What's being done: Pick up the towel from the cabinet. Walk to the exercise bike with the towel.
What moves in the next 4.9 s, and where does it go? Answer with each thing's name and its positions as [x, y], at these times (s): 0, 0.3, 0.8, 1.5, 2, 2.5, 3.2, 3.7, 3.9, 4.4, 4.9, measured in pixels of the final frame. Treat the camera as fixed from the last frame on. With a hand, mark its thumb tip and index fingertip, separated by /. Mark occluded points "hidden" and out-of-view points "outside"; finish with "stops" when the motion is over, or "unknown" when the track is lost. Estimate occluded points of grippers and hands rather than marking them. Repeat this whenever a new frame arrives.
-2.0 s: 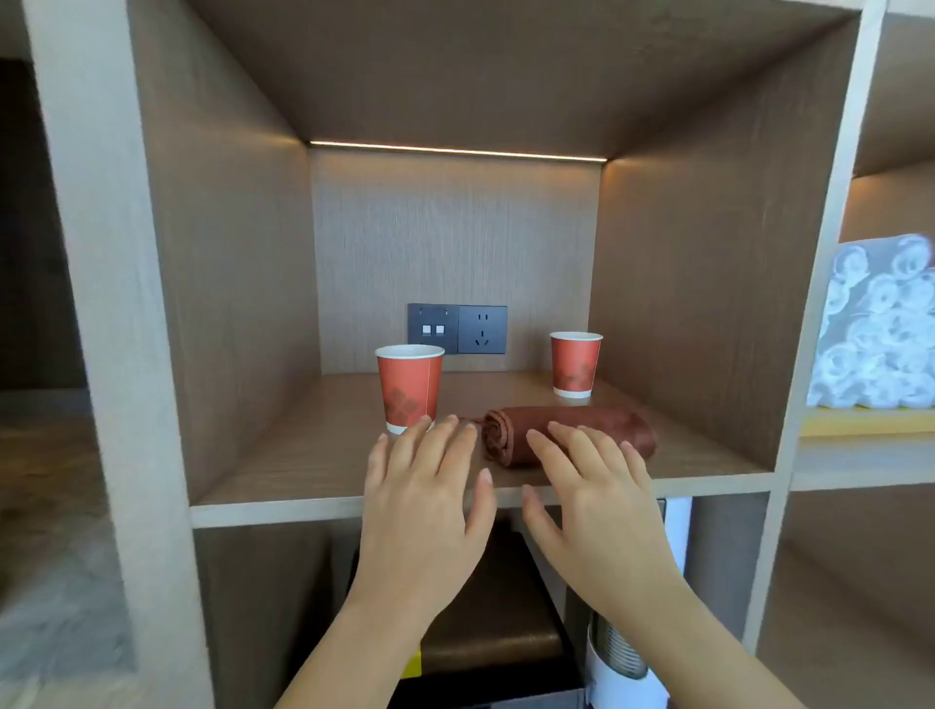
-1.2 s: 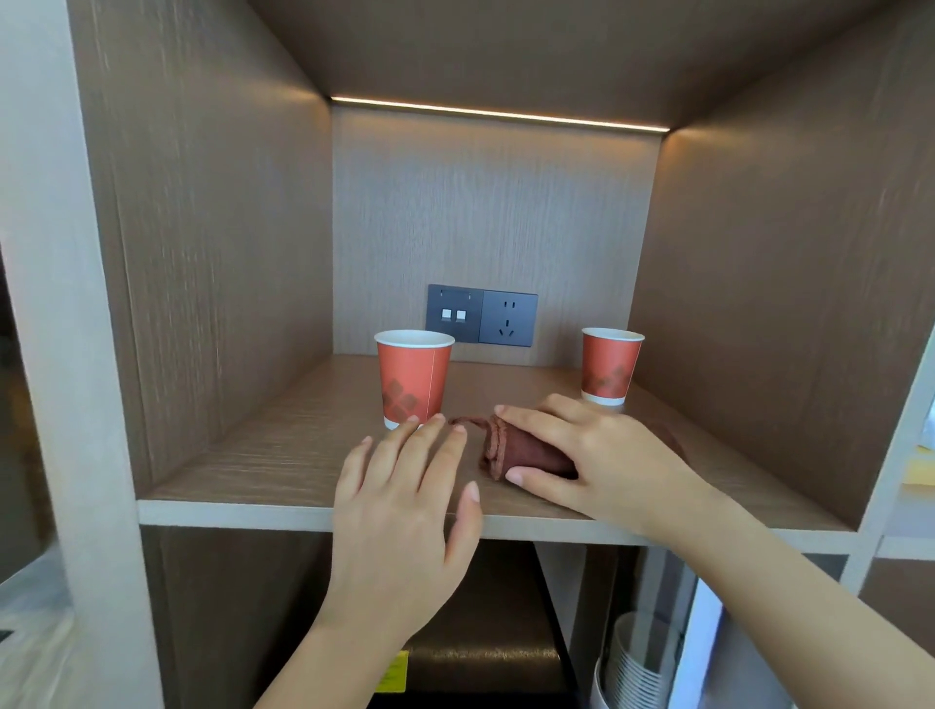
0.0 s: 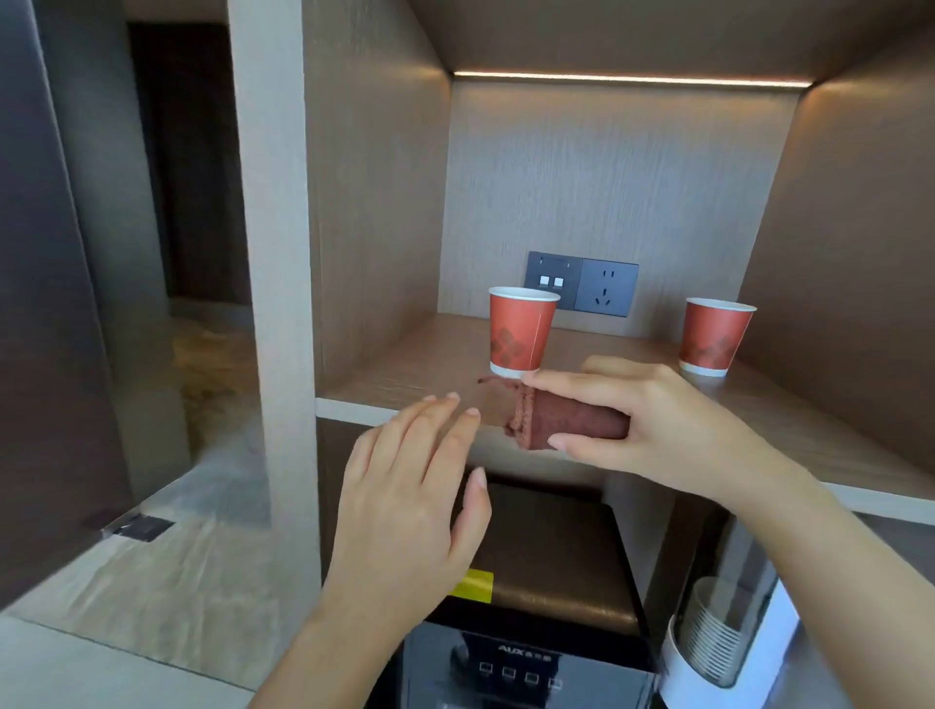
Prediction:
rolled brown towel: [581, 418] [370, 501] hidden hidden hidden hidden hidden hidden hidden hidden hidden
left hand: [475, 463]/[467, 418] [243, 554]/[248, 486] unknown
right hand: [548, 437]/[513, 369] [352, 512]/[310, 415] unknown

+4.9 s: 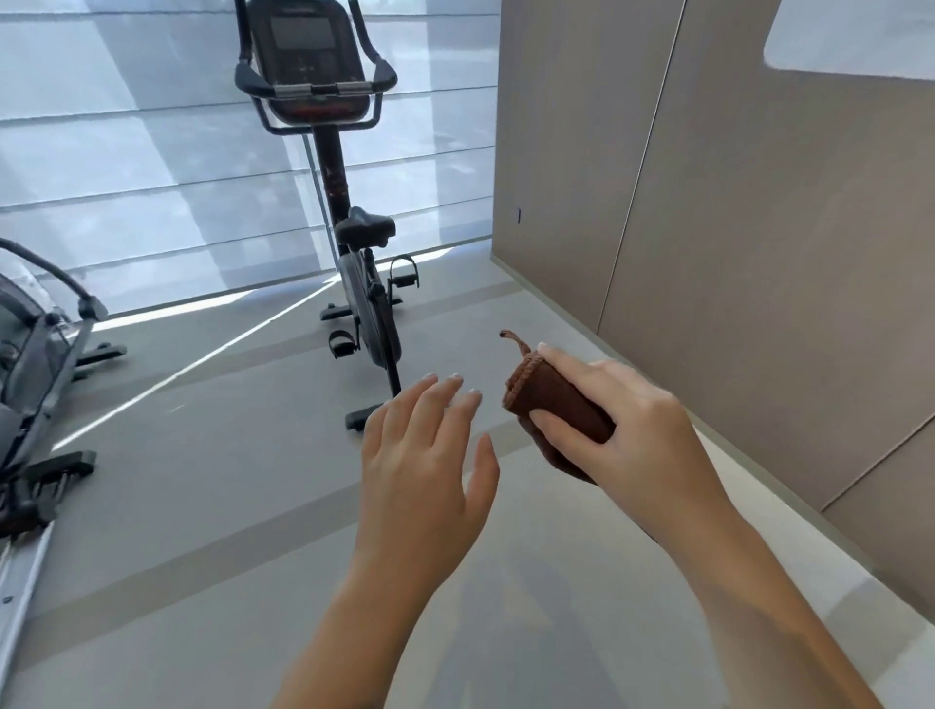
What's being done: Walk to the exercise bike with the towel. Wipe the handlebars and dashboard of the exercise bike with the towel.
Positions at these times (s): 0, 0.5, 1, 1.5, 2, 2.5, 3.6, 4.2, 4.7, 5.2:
rolled brown towel: [570, 409] [492, 231] [493, 173] [549, 133] [540, 121] [492, 99] [413, 68] [390, 54] [377, 61] [380, 65]
left hand: [480, 434]/[470, 398] [447, 248]/[445, 242] [461, 185]/[460, 183] [523, 145]/[519, 145] [521, 130]/[520, 130] [474, 106]/[470, 106] [398, 79]/[390, 79] [380, 83]/[370, 80] stops
right hand: [535, 416]/[538, 341] [474, 232]/[478, 198] [482, 175]/[488, 148] [540, 134]/[544, 114] [533, 123]/[534, 108] [484, 100]/[482, 86] [409, 72]/[402, 56] [383, 56]/[376, 45] [374, 64]/[364, 53] [374, 67]/[363, 55]

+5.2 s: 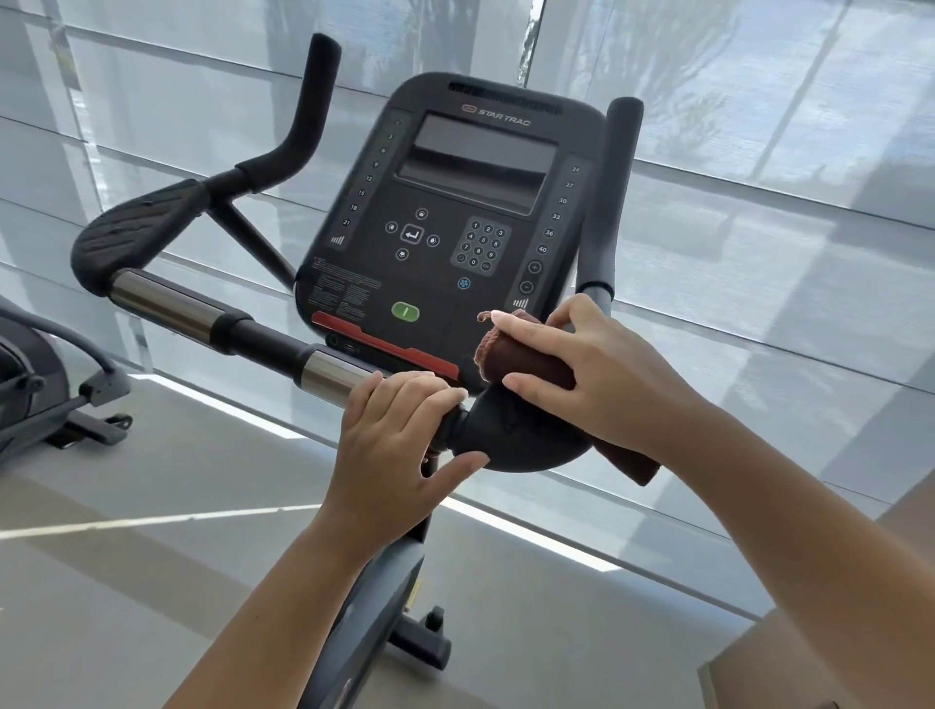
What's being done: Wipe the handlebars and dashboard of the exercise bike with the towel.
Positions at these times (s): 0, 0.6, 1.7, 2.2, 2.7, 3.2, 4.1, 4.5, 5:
rolled brown towel: [544, 371] [549, 382] [550, 367] [559, 361] [541, 379] [524, 411] [552, 417] [604, 313] [504, 436]
left hand: [484, 431]/[452, 401] [481, 436]/[452, 399] [481, 443]/[448, 404] [479, 440]/[449, 403] [478, 442]/[447, 402] [479, 441]/[445, 405] [486, 442]/[446, 404] [489, 443]/[446, 405] [464, 438]/[444, 402]
right hand: [507, 372]/[487, 307] [508, 377]/[495, 326] [515, 358]/[530, 294] [533, 353]/[525, 300] [509, 371]/[501, 316] [474, 396]/[450, 337] [519, 413]/[506, 351] [576, 310]/[568, 263] [467, 408]/[497, 342]

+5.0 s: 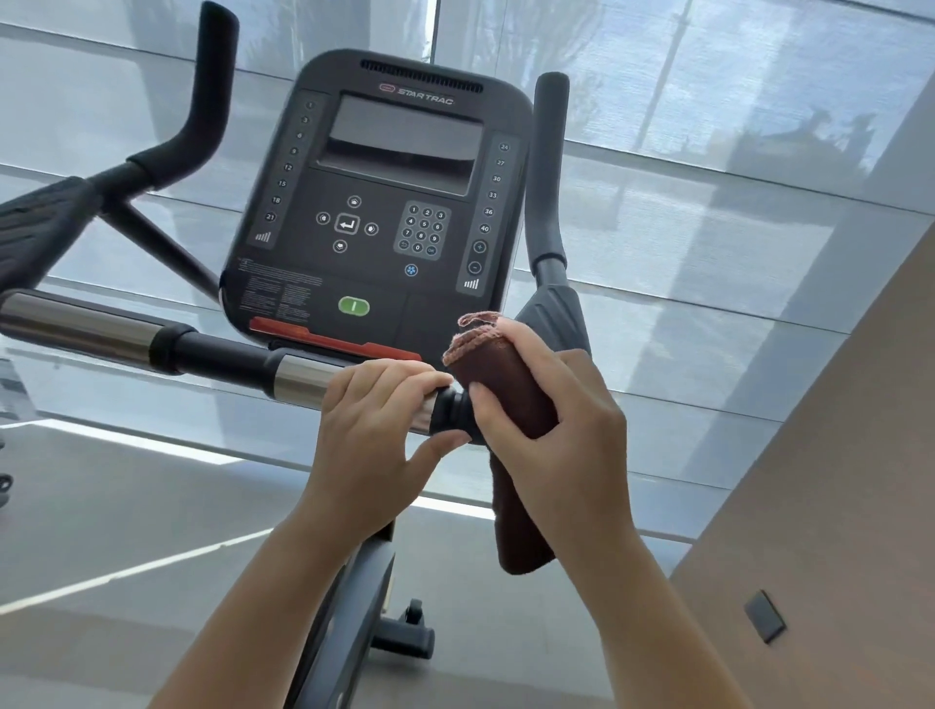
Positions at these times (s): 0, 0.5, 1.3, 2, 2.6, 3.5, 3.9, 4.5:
rolled brown towel: [514, 409] [601, 352] [590, 298] [562, 204] [569, 206] [576, 124] [575, 139] [559, 186]
left hand: [465, 420]/[433, 389] [463, 415]/[437, 386] [502, 345]/[483, 317] [551, 262]/[536, 231] [551, 271]/[544, 220] [563, 268]/[549, 220] [557, 267]/[549, 215] [555, 276]/[543, 229]
right hand: [472, 388]/[492, 319] [583, 335]/[606, 282] [558, 290]/[555, 238] [545, 204]/[557, 171] [545, 200]/[562, 173] [562, 107]/[579, 92] [556, 125]/[575, 112] [536, 182]/[550, 158]

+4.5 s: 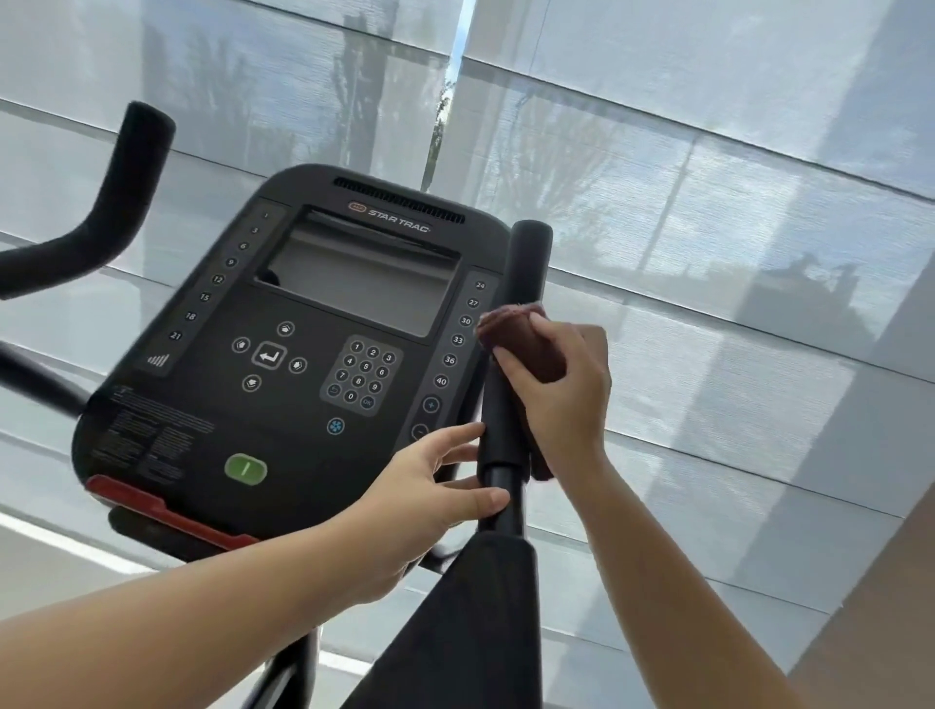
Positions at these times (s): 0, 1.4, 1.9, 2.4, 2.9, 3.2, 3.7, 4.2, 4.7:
rolled brown towel: [529, 360] [538, 475] [533, 610] outside outside outside outside outside outside
left hand: [507, 499]/[496, 424] [475, 549]/[500, 488] outside/[434, 622] outside/[350, 704] outside outside outside outside outside
right hand: [498, 350]/[520, 322] [498, 445]/[497, 400] [465, 572]/[482, 502] [404, 706]/[444, 602] outside/[422, 645] outside/[161, 702] outside/[92, 524] [118, 606]/[179, 554] outside/[58, 649]

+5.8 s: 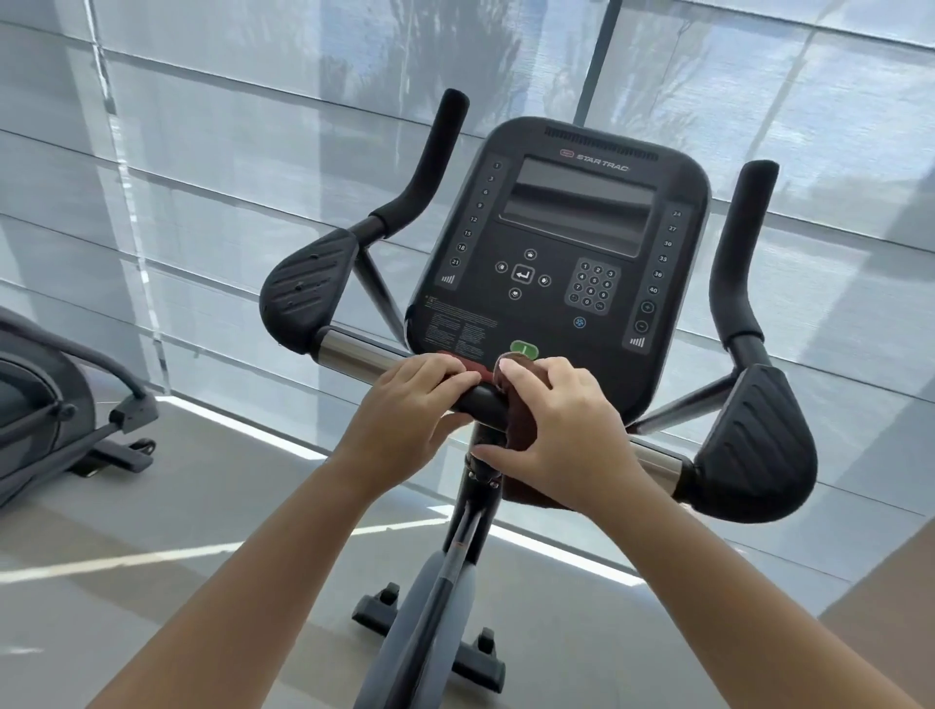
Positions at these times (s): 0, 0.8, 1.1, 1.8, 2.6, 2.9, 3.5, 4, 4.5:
rolled brown towel: [523, 427] [614, 455] [488, 411] [424, 385] [377, 364] [404, 375] [423, 385] [530, 429] [638, 473]
left hand: [457, 421]/[466, 376] [450, 409]/[441, 368] [413, 404]/[404, 354] [344, 374]/[332, 327] [320, 362]/[316, 321] [321, 365]/[318, 323] [337, 365]/[318, 332] [484, 421]/[478, 377] [547, 463]/[540, 415]
right hand: [473, 441]/[498, 354] [579, 465]/[597, 410] [443, 406]/[468, 338] [381, 409]/[400, 318] [323, 381]/[352, 317] [356, 392]/[375, 327] [382, 396]/[401, 339] [493, 443]/[502, 367] [589, 434]/[596, 389]

